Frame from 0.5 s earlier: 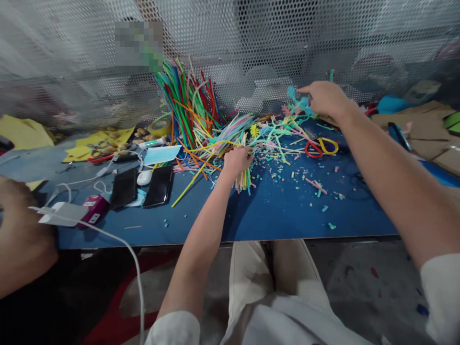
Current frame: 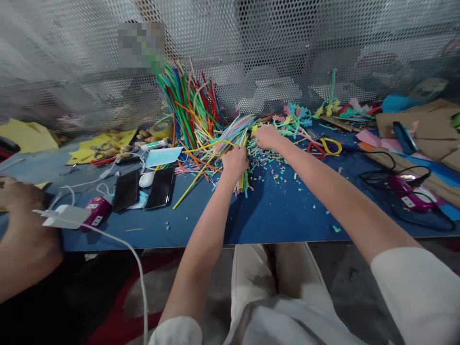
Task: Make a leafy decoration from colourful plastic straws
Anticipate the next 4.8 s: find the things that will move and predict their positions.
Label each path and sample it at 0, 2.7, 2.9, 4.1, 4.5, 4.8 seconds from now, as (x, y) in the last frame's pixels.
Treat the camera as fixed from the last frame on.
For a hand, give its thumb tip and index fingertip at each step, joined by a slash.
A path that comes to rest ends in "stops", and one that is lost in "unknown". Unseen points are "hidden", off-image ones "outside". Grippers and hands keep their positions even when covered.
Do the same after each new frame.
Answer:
bundle of pastel plastic straws: (243, 172) (240, 163) (240, 163) (262, 158) (264, 156) (267, 155)
left hand: (245, 160)/(245, 155) (225, 159)/(226, 159) (223, 155)/(222, 154) (233, 156)/(232, 157) (226, 152)/(225, 152) (223, 150)/(222, 151)
right hand: (257, 142)/(254, 139) (281, 172)/(277, 173) (278, 173)/(274, 176) (280, 170)/(264, 170) (280, 169)/(265, 164) (279, 166)/(267, 160)

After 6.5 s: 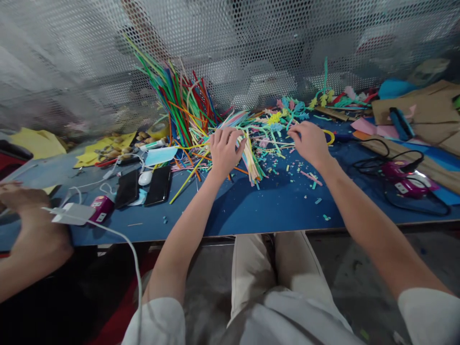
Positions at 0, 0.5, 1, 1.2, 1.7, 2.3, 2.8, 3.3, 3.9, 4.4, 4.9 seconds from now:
bundle of pastel plastic straws: (250, 159) (232, 156) (232, 151) stops
pale pink pipe cleaner: hidden hidden (181, 122) (162, 91) (142, 92) (246, 177) (248, 174) (243, 169) stops
thin metal wire: hidden (295, 83) (308, 81) (316, 78) (294, 87) (282, 186) (250, 197) (244, 197) (241, 192) stops
dark blue hot glue gun: (344, 138) (344, 138) (344, 138) (344, 138) (344, 138) (344, 138) (344, 138) (344, 133) (328, 102) (283, 160) (282, 161)
left hand: (247, 141)/(243, 137) (230, 157)/(223, 157) (208, 139)/(209, 148) (197, 125)/(201, 135) (144, 89)/(158, 90) (266, 155)/(264, 161) (271, 157)/(269, 164) (266, 168)/(264, 172) (259, 172)/(257, 176) (257, 179)/(256, 179) (254, 178)/(256, 178)
right hand: (289, 131)/(288, 137) (290, 129)/(288, 129) (291, 128)/(291, 120) (290, 128)/(291, 119) (278, 139)/(278, 127) (284, 181)/(293, 143) (328, 153)/(328, 145) (332, 136)/(331, 133) (314, 113)/(316, 120) (280, 171)/(299, 165) (280, 169)/(299, 164)

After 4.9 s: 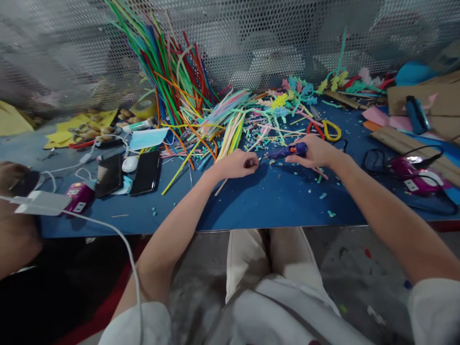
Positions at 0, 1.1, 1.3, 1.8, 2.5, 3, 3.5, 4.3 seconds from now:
pale pink pipe cleaner: (242, 157) (242, 157) (242, 157) (242, 157) (242, 157) (237, 163) (244, 167) (292, 138)
dark blue hot glue gun: (289, 151) (289, 153) (289, 152) (323, 108) (358, 136) stops
left hand: (255, 169)/(256, 169) (256, 169)/(256, 169) (256, 169)/(256, 169) (249, 142)/(249, 145) (232, 123)/(234, 125) (226, 120)/(228, 124) (221, 119)/(223, 122) (239, 129)/(242, 126)
right hand: (284, 161)/(306, 156) (282, 163)/(308, 156) (282, 163)/(307, 157) (312, 119)/(321, 120) (303, 138)/(300, 131) (237, 169)/(232, 172) (249, 165)/(239, 166) (267, 138)/(267, 140)

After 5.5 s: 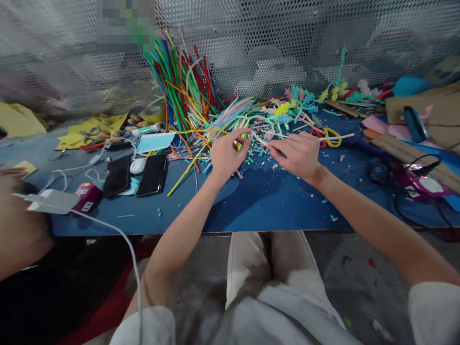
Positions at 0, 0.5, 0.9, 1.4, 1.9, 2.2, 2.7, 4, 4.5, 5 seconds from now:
pale pink pipe cleaner: (300, 142) (311, 127) (323, 120) (310, 74) (327, 160) (347, 118) (300, 106) (331, 96) (293, 118) (301, 116)
left hand: (249, 139)/(251, 133) (258, 144)/(262, 141) (258, 141)/(258, 142) (254, 142)/(256, 146) (257, 150)/(259, 151) (259, 149)/(260, 150) (263, 150)/(262, 148) (268, 151)/(266, 152) (266, 150)/(263, 149) (262, 147)/(262, 147)
right hand: (270, 148)/(268, 149) (274, 134)/(273, 136) (271, 141)/(269, 140) (266, 137)/(263, 134) (266, 150)/(264, 150) (266, 149)/(265, 151) (265, 146)/(271, 155) (266, 145)/(266, 150) (264, 144)/(273, 156) (282, 130)/(282, 139)

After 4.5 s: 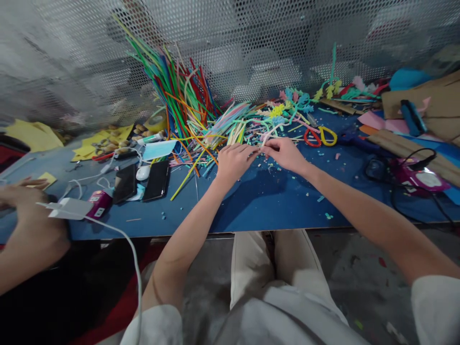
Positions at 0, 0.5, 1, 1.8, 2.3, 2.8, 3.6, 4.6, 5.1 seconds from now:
pale pink pipe cleaner: (282, 122) (288, 119) (298, 114) (325, 112) (328, 109) (304, 107) (286, 135) (284, 141) (284, 136)
left hand: (259, 152)/(257, 151) (254, 150)/(255, 150) (262, 146)/(260, 146) (260, 148)/(260, 149) (262, 146)/(263, 145) (257, 137)/(257, 137) (263, 146)/(266, 146) (266, 146)/(269, 143) (262, 145)/(265, 144)
right hand: (256, 147)/(267, 158) (273, 133)/(275, 141) (276, 125)/(279, 137) (268, 140)/(270, 145) (268, 141)/(271, 145) (260, 156)/(265, 158) (265, 146)/(264, 144) (266, 144)/(267, 145) (270, 142)/(270, 143)

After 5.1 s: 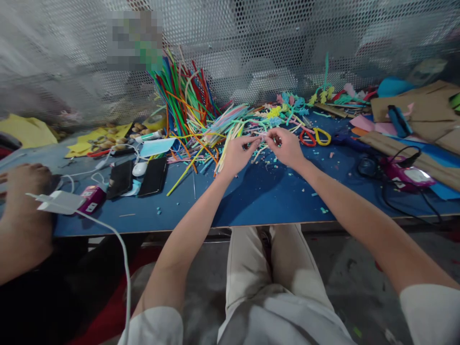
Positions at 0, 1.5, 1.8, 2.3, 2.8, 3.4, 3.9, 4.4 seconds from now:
left hand: (259, 141)/(262, 141) (264, 161)/(265, 137) (264, 162)/(264, 138) (263, 159)/(264, 139) (262, 157)/(263, 139) (254, 152)/(252, 154) (248, 155)/(249, 156) (253, 148)/(253, 149)
right hand: (267, 138)/(267, 140) (259, 159)/(262, 159) (259, 157)/(264, 158) (258, 158)/(260, 158) (260, 156)/(262, 156) (261, 155)/(261, 159) (256, 152)/(255, 156) (255, 146)/(258, 151)

